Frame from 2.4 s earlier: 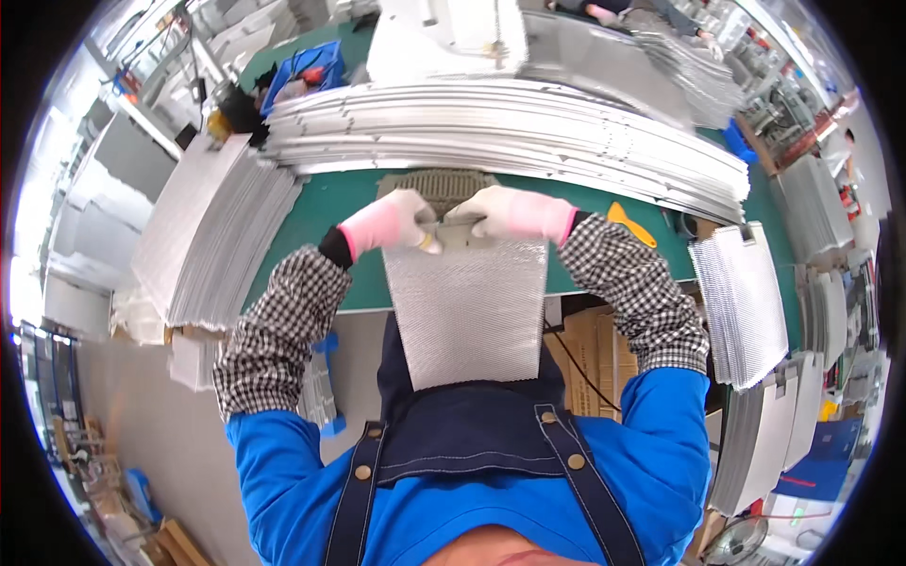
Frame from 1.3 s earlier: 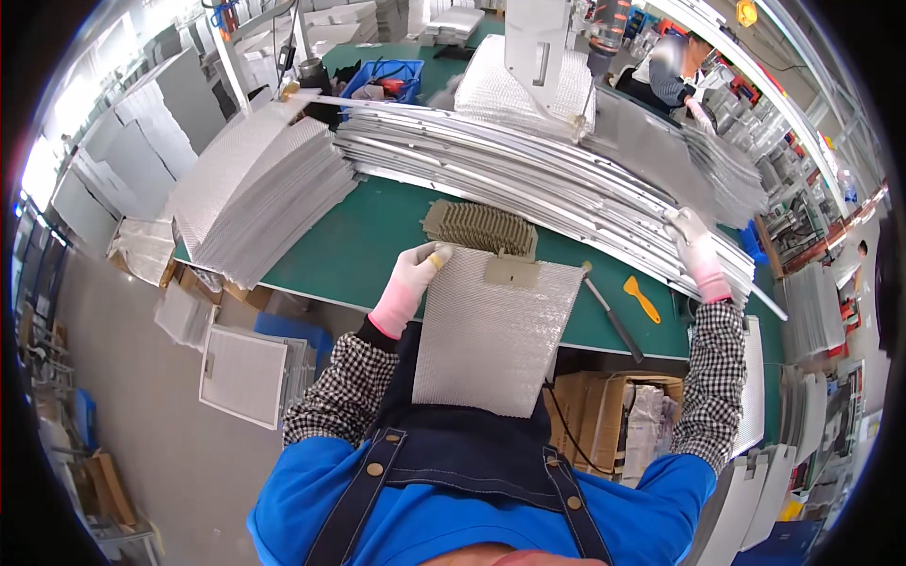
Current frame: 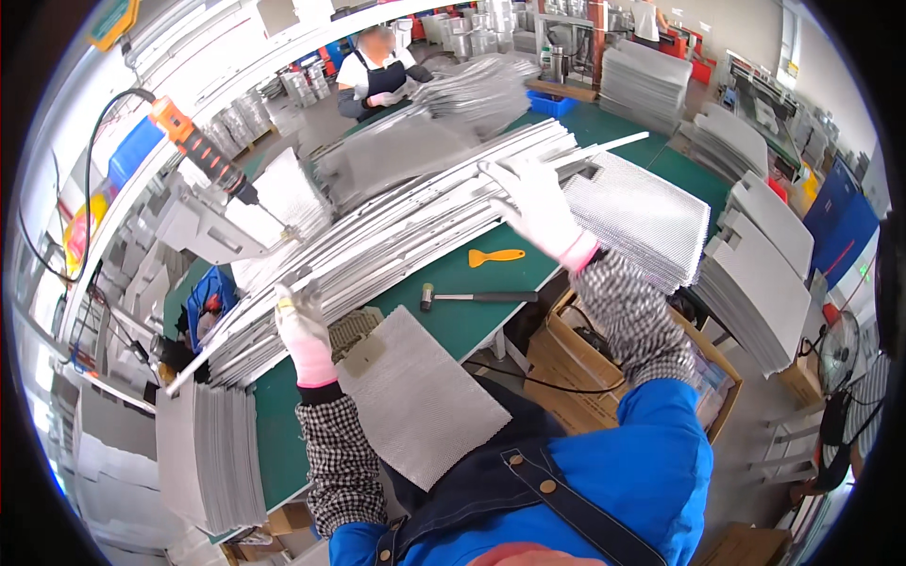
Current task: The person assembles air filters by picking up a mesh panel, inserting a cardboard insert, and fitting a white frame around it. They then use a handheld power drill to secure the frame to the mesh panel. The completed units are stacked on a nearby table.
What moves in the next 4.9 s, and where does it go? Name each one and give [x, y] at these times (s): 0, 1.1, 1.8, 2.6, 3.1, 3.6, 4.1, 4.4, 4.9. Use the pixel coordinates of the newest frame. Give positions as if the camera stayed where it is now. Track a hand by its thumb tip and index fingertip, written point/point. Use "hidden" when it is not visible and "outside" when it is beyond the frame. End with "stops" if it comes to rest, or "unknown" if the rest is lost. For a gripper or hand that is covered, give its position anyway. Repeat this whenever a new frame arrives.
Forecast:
silver mesh filter panel with tan insert: [420, 396] [420, 396] [420, 396] [416, 395] [413, 416] stops
white metal frame strip: [403, 215] [347, 270] [291, 283] [292, 342] [319, 399] [327, 402] [349, 390] [353, 386] [365, 384]
left hand: [274, 287]/[289, 273] [238, 349]/[250, 331] [217, 398]/[221, 382] [322, 378]/[322, 374] [330, 404]/[330, 397] [335, 409]/[334, 402] [325, 431]/[310, 416] [326, 428]/[309, 417] [336, 439]/[320, 426]
right hand: [493, 199]/[489, 167] [452, 231]/[449, 201] [424, 198]/[404, 153] [388, 272]/[382, 266] [335, 383]/[327, 375] [356, 382]/[353, 375] [415, 332]/[408, 323] [415, 338]/[409, 329] [430, 340]/[429, 320]

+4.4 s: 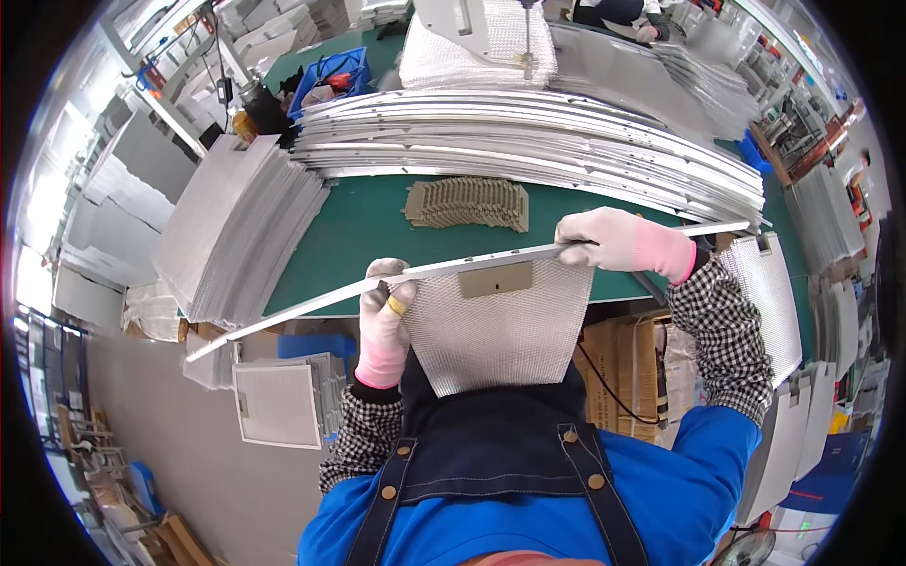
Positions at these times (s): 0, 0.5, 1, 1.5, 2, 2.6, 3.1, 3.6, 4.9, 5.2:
silver mesh filter panel with tan insert: [498, 325] [500, 323] [488, 326] [469, 312] [481, 307] [490, 296] [520, 246] [533, 249] [465, 359] [448, 363]
white metal frame strip: [474, 262] [482, 266] [472, 265] [444, 212] [462, 213] [474, 186] [547, 120] [580, 124] [459, 282] [457, 283]
left hand: [411, 287]/[396, 262] [411, 303]/[398, 277] [413, 291]/[397, 284] [370, 257]/[363, 260] [370, 252]/[367, 249] [363, 221]/[369, 225] [424, 265]/[432, 262] [422, 312]/[430, 305] [403, 296]/[394, 284] [433, 298]/[430, 285]
right hand: [571, 262]/[567, 246] [572, 270]/[579, 249] [559, 267]/[551, 248] [536, 282]/[532, 256] [556, 313]/[550, 299] [566, 301]/[559, 291] [605, 274]/[593, 258] [620, 284]/[607, 266] [524, 293]/[518, 280] [487, 297]/[475, 280]

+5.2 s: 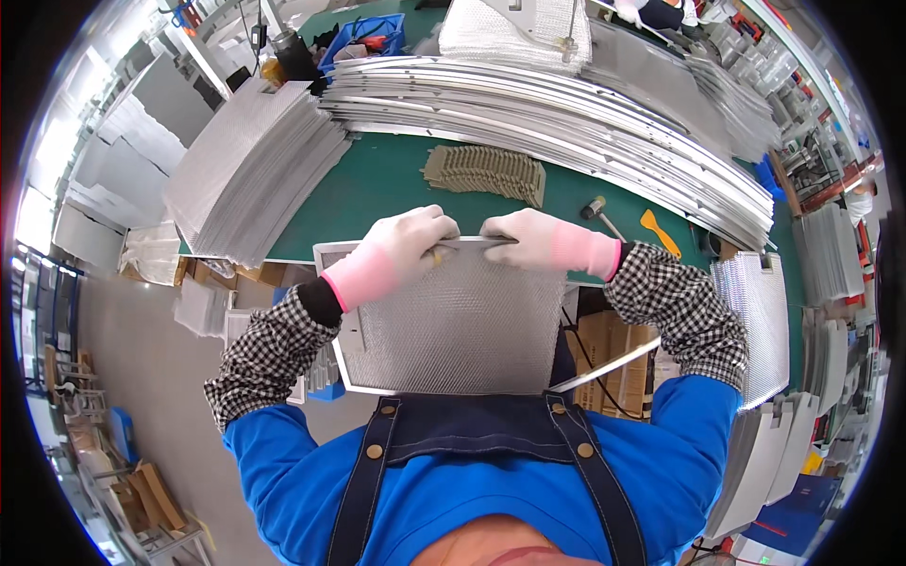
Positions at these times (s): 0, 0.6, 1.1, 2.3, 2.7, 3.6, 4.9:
silver mesh filter panel with tan insert: [450, 320] [447, 327] [454, 323] [455, 329] [464, 205] [497, 274] [546, 290]
white metal frame strip: [470, 242] [461, 255] [500, 248] [512, 250] [610, 218] [580, 286] [527, 208]
left hand: [445, 253]/[443, 240] [445, 274]/[448, 259] [465, 257]/[455, 246] [494, 269]/[511, 215] [353, 128]/[360, 117] [530, 149]/[571, 112] [508, 221]/[509, 203]
right hand: [497, 260]/[487, 243] [480, 266]/[477, 255] [553, 262]/[558, 253] [543, 262]/[550, 239] [569, 236]/[576, 212] [534, 183]/[534, 183] [548, 226]/[546, 210]

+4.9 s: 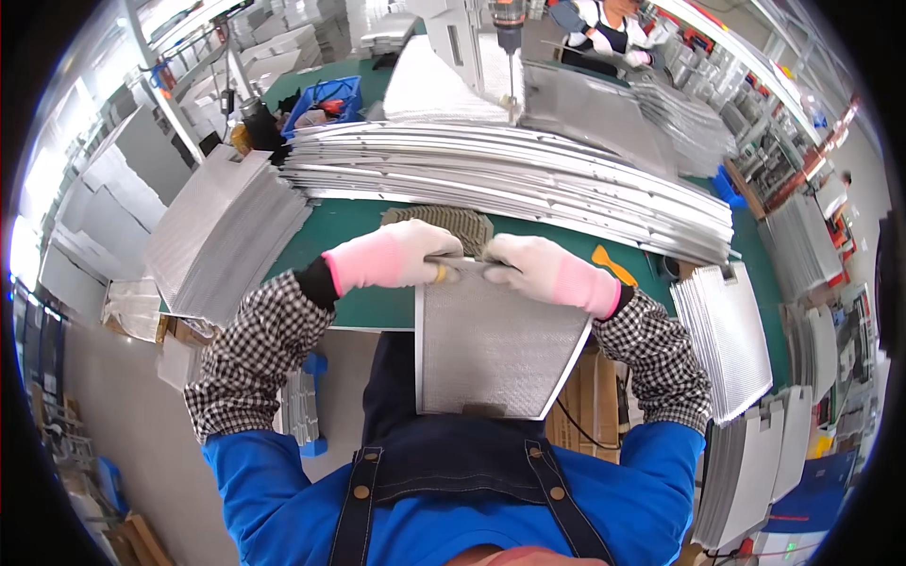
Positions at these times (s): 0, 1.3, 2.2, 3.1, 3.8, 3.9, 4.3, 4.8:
silver mesh filter panel with tan insert: [495, 340] [473, 339] [472, 350] [325, 341] [415, 267] [412, 238] [423, 250] [459, 247]
white metal frame strip: [470, 263] [442, 270] [425, 273] [248, 373] [404, 218] [400, 190] [416, 213] [459, 202]
small hammer with black handle: [584, 297] [584, 297] [584, 297] [584, 297] [584, 297] [584, 297] [584, 297] [513, 153]
left hand: [451, 278]/[453, 261] [416, 276]/[421, 271] [415, 281]/[422, 282] [199, 93]/[245, 139] [283, 242]/[313, 222] [302, 205]/[322, 187] [317, 194]/[314, 202] [376, 185]/[363, 201]
right hand: [491, 278]/[490, 263] [476, 282]/[458, 264] [459, 295]/[436, 263] [438, 208]/[440, 125] [495, 236]/[501, 208] [491, 225]/[497, 201] [576, 216]/[581, 214] [570, 159]/[566, 130]

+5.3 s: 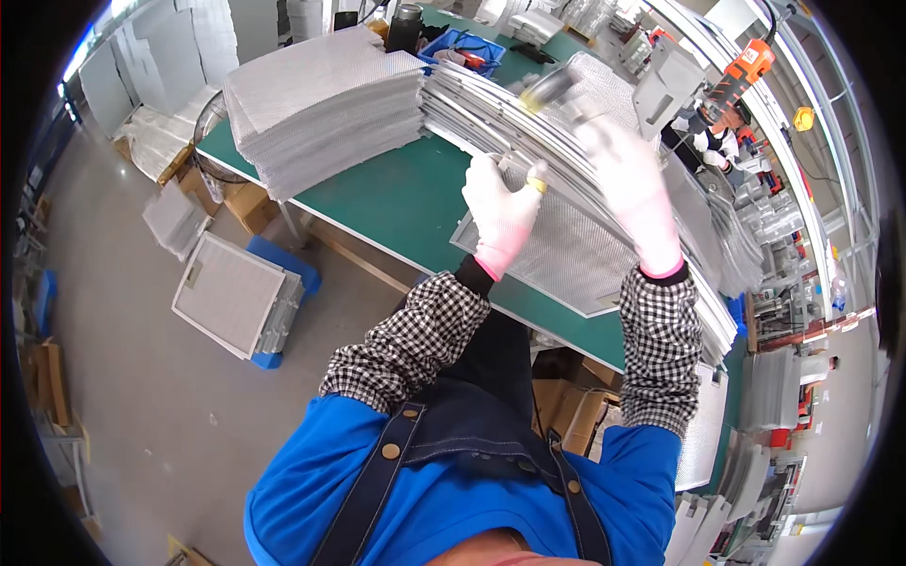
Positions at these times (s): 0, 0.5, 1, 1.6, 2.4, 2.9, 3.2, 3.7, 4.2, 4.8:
silver mesh filter panel with tan insert: [566, 255] [565, 256] [570, 255] [575, 233] [570, 246] [564, 244] [560, 251] [558, 243] [555, 247] [545, 245]
white metal frame strip: [583, 202] [575, 212] [580, 201] [602, 178] [586, 205] [578, 205] [572, 208] [570, 200] [567, 205] [556, 204]
small hammer with black handle: [573, 106] [566, 118] [581, 115] [699, 242] [615, 328] stops
orange power drill with gray screw feeder: [701, 88] [701, 88] [701, 88] [701, 88] [689, 74] [647, 35] [622, 35] [597, 24] [613, 48] [542, 45]
left hand: [540, 169]/[502, 164] [539, 168]/[506, 159] [541, 152]/[509, 147] [538, 131]/[505, 136] [533, 151]/[500, 145] [528, 156]/[504, 156] [525, 160]/[506, 160] [533, 160]/[514, 155] [534, 167]/[513, 154] [540, 170]/[518, 157]
right hand: [580, 135]/[576, 110] [573, 162]/[570, 138] [583, 138]/[583, 118] [689, 251]/[706, 228] [697, 50]/[708, 44] outside outside outside [619, 32]/[623, 11] outside

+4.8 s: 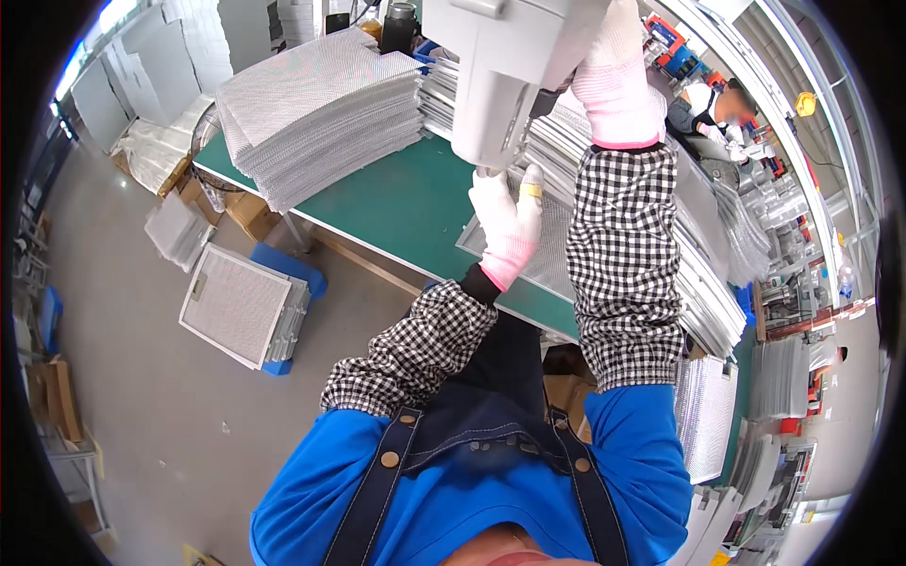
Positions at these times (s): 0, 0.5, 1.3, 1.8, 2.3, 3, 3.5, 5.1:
silver mesh filter panel with tan insert: [545, 248] [556, 239] [507, 303] [524, 308] [561, 334] [559, 337] [562, 354] [262, 179]
white metal frame strip: [555, 205] [575, 182] [547, 229] [572, 244] [597, 292] [594, 294] [603, 379] [325, 239]
orange power drill with gray screw feeder: [524, 50] [666, 78] [712, 168] [625, 139] [577, 147] [582, 154] [586, 216] [631, 80]
left hand: [536, 172]/[514, 158] [539, 175]/[512, 157] [421, 353]/[415, 337] [553, 238]/[550, 224] [573, 296]/[591, 262] [553, 294]/[562, 278] [560, 313]/[572, 302] [208, 252]/[203, 241]
right hand: outside [737, 61]/[724, 66] [780, 111]/[779, 116] [762, 108]/[749, 110] [766, 101]/[734, 106] [766, 100]/[741, 110] [707, 133]/[698, 139] [706, 257]/[715, 261]

